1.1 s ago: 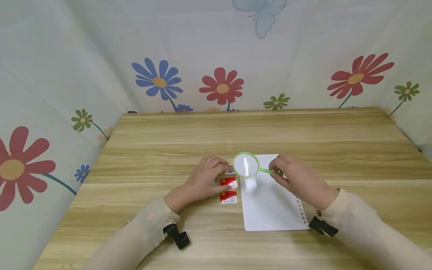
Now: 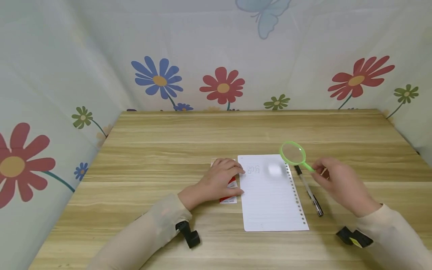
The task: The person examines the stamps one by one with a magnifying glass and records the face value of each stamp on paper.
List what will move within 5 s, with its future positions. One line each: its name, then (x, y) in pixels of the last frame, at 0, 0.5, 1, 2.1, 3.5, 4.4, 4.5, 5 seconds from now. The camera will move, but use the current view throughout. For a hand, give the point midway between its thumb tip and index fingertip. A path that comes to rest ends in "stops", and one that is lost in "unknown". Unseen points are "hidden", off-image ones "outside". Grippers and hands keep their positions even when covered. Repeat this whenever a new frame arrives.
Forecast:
green magnifying glass: (294, 154) (308, 159) (314, 162) (314, 167) (311, 168) stops
black and clear pen: (308, 190) (308, 190) (308, 190) (308, 190) (309, 188) (312, 175) (312, 173) (310, 166)
right hand: (306, 172) (318, 177) (323, 182) (320, 178) (292, 180) (296, 171) (297, 170) (300, 165)

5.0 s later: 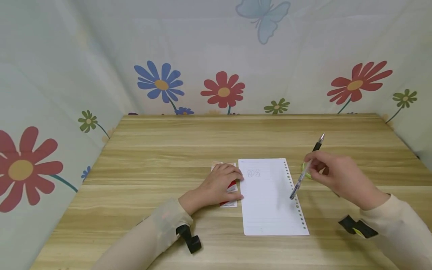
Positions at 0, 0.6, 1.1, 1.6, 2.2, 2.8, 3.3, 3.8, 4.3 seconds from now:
black and clear pen: (306, 167) (301, 166) (312, 151) (322, 159) (316, 163) (295, 166) (295, 167) (296, 169) (294, 171)
right hand: (299, 168) (298, 168) (300, 161) (294, 161) (282, 161) (259, 164) (261, 166) (265, 166) (265, 167)

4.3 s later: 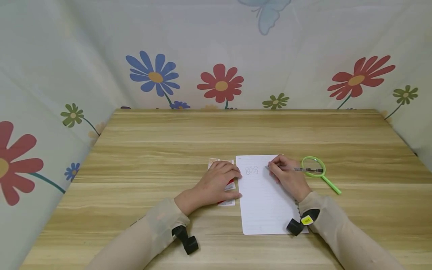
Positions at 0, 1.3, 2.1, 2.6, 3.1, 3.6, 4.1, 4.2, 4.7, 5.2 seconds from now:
black and clear pen: (294, 169) (299, 166) (304, 165) (302, 166) (306, 164) (305, 163) (306, 163) (304, 163) (308, 161) (307, 159)
right hand: (264, 165) (269, 163) (273, 162) (272, 163) (276, 163) (275, 164) (274, 163) (273, 163) (273, 160) (273, 158)

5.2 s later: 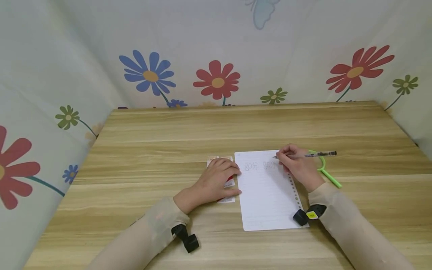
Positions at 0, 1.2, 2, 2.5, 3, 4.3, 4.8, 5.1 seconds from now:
black and clear pen: (306, 155) (302, 173) (295, 175) (299, 173) (305, 175) (307, 191) stops
right hand: (272, 155) (281, 159) (290, 157) (295, 153) (295, 153) (290, 168) stops

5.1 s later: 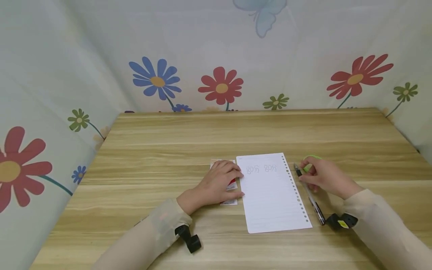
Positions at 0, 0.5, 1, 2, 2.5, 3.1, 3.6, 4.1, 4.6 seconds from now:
green magnifying glass: (312, 161) (312, 161) (312, 161) (316, 166) (315, 165) (308, 154) (277, 150) (248, 155) (235, 163)
left hand: (238, 184) (230, 171) (224, 166) stops
right hand: (293, 173) (300, 168) (308, 167) (323, 184) (326, 181) (319, 169) (291, 162) (267, 165) (254, 169)

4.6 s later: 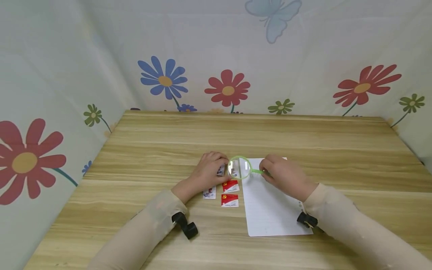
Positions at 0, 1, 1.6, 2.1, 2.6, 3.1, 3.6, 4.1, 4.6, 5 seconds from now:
green magnifying glass: (241, 168) (244, 168) (270, 156) (291, 156) (308, 165) (317, 171) stops
left hand: (226, 169) (227, 170) (232, 170) (241, 183) (243, 188) stops
right hand: (257, 173) (261, 174) (284, 168) (302, 174) (318, 184) (326, 189) (329, 191) (328, 189) (308, 184) (299, 186)

